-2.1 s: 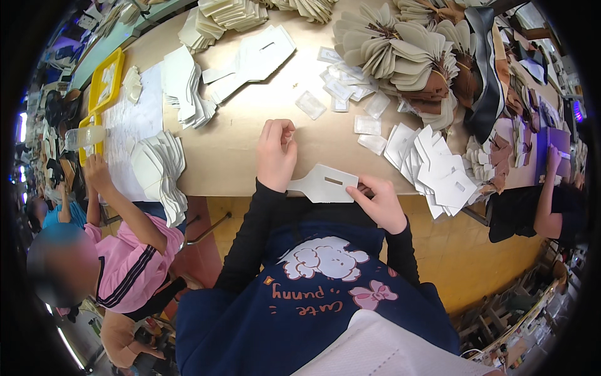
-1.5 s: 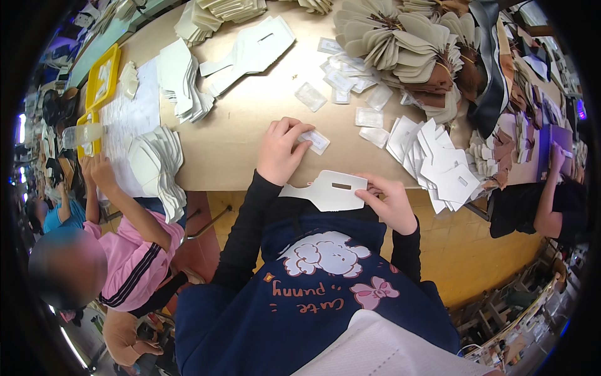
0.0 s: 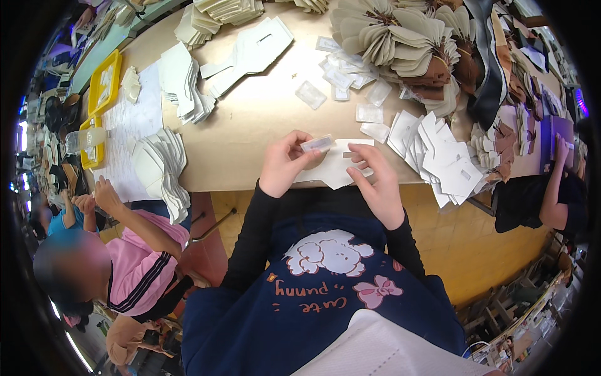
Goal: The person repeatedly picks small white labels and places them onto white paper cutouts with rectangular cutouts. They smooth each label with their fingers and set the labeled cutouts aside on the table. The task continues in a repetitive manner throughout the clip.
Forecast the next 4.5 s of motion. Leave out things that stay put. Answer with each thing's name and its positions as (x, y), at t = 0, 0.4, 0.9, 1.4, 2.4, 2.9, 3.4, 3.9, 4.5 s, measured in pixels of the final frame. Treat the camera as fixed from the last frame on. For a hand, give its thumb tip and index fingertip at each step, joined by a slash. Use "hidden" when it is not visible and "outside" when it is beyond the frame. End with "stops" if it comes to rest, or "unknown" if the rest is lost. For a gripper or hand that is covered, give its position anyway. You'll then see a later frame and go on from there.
translucent label patch: (317, 144) (346, 153) (338, 154) (349, 158) (378, 155) (319, 131) stops
small white logo label: (317, 144) (347, 153) (341, 155) (350, 157) (389, 140) (451, 141) (403, 147) (341, 156) (332, 151)
left hand: (319, 153)/(314, 145) (335, 169)/(335, 159) (331, 165)/(332, 159) (339, 168)/(338, 164) (369, 169)/(363, 167) (315, 138)/(308, 143) (326, 153)/(328, 147) (328, 158)/(335, 152) (317, 148)/(319, 145)
right hand: (351, 170)/(348, 155) (359, 157)/(356, 156) (340, 168)/(346, 152) (353, 156)/(357, 152) (401, 136)/(393, 134) (464, 144)/(459, 135) (374, 143)/(379, 135) (349, 155)/(351, 146) (342, 157)/(343, 148)

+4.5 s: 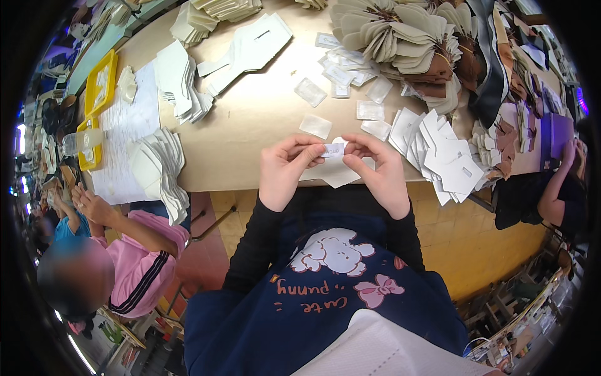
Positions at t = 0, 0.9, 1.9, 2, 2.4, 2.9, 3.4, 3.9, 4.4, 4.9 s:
white paper cutout with slot: (335, 169) (335, 169) (335, 169) (335, 169) (335, 169) (335, 169) (335, 169) (335, 169) (347, 163) (345, 165)
small white logo label: (333, 149) (345, 138) (313, 127) stops
left hand: (318, 147)/(320, 144) (303, 140)/(310, 130) (297, 146)/(305, 134) (300, 147)/(307, 134) (301, 147)/(308, 136) (301, 146)/(309, 136) (301, 148)/(310, 138) (301, 149)/(314, 134) (312, 151)/(315, 133) (334, 159)/(326, 129)
right hand: (343, 156)/(344, 147) (353, 140)/(352, 135) (327, 130)/(327, 126) (326, 130)/(327, 127) (330, 127)/(331, 121) (330, 126)/(332, 123) (318, 152)/(312, 128) (330, 146)/(323, 123) (365, 162)/(378, 137) (360, 163)/(367, 153)

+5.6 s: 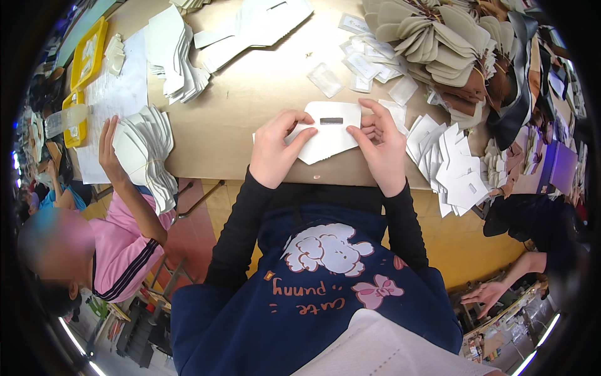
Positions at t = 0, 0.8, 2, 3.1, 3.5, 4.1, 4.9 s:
left hand: (311, 131)/(307, 125) (311, 133)/(307, 127) (311, 132)/(308, 127) (309, 132)/(312, 119) (318, 134)/(321, 120) (320, 133)/(315, 113) (308, 122)/(297, 127)
right hand: (351, 130)/(355, 111) (349, 135)/(349, 120) (348, 134)/(348, 120) (347, 136)/(344, 118) (345, 135)/(336, 116) (341, 134)/(342, 114) (342, 130)/(341, 117)

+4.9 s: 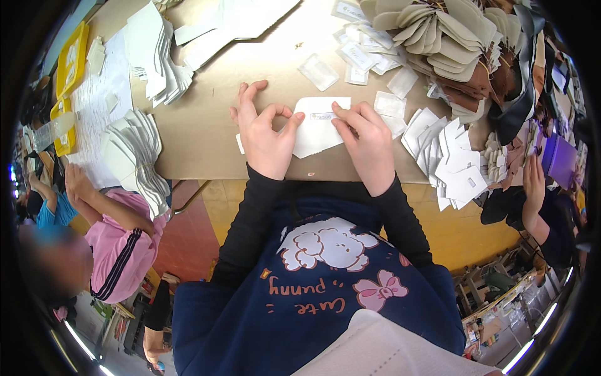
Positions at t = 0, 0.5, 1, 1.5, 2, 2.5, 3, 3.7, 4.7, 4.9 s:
white paper cutout with slot: (316, 127) (315, 126) (308, 126) (349, 150) (460, 172) stops
small white logo label: (322, 116) (322, 114) (313, 119) (402, 144) (466, 169) stops
white paper cutout with slot: (254, 13) (254, 13) (254, 13) (254, 13) (260, 4) (332, 145) (337, 154) (332, 183) (335, 172) (334, 182)
small white logo label: (318, 72) (318, 72) (318, 72) (318, 72) (318, 72) (318, 72) (323, 79) (307, 116) (314, 120) (315, 123)
left hand: (300, 116)/(288, 121) (299, 115)/(287, 103) (302, 127)/(295, 103) (337, 142)/(341, 125) (267, 22)/(232, 7) (305, 124)/(310, 106) (314, 71)/(310, 60) (275, 117)/(286, 105) (299, 110)/(280, 92) (298, 128)/(300, 101)
right hand: (336, 123)/(335, 109) (344, 133)/(324, 117) (340, 135)/(338, 116) (382, 158)/(382, 150) (479, 181)/(500, 175) (364, 146)/(369, 122) (362, 167)/(363, 150) (368, 183)/(362, 176) (365, 182)/(362, 172) (365, 186)/(361, 179)

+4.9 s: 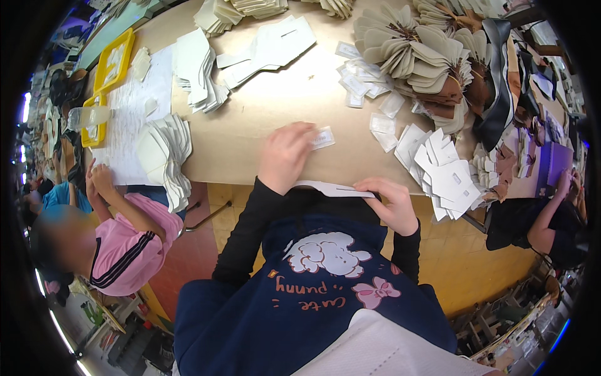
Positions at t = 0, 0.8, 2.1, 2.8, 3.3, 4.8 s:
white paper cutout with slot: (337, 190) (341, 181) (343, 178) (343, 178) (341, 166) (319, 140)
small white logo label: (322, 138) (323, 138) (355, 164) (348, 161) (326, 129) (322, 130)
left hand: (309, 146)/(311, 122) (308, 145)/(304, 136) (344, 160)/(337, 172) (337, 153)/(332, 159) (318, 131)/(311, 136) (308, 138)/(302, 135)
right hand: (365, 196)/(360, 187) (365, 180)/(364, 169) (367, 162)/(359, 171) (359, 159)/(362, 168) (368, 150)/(373, 144) (340, 139)/(342, 131)

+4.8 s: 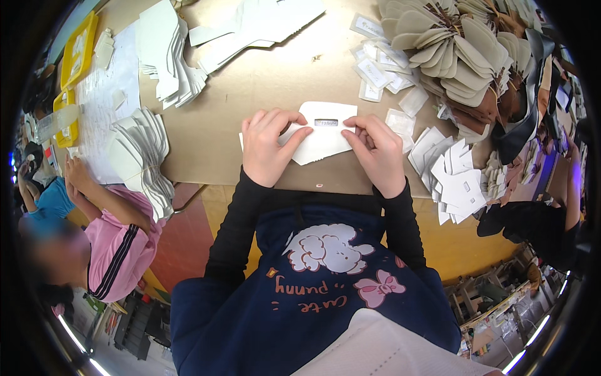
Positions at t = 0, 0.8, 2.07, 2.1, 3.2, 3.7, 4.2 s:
right hand: (346, 133)/(350, 124) (349, 131)/(350, 121) (348, 136)/(348, 124) (348, 136)/(348, 124) (347, 131)/(342, 113) stops

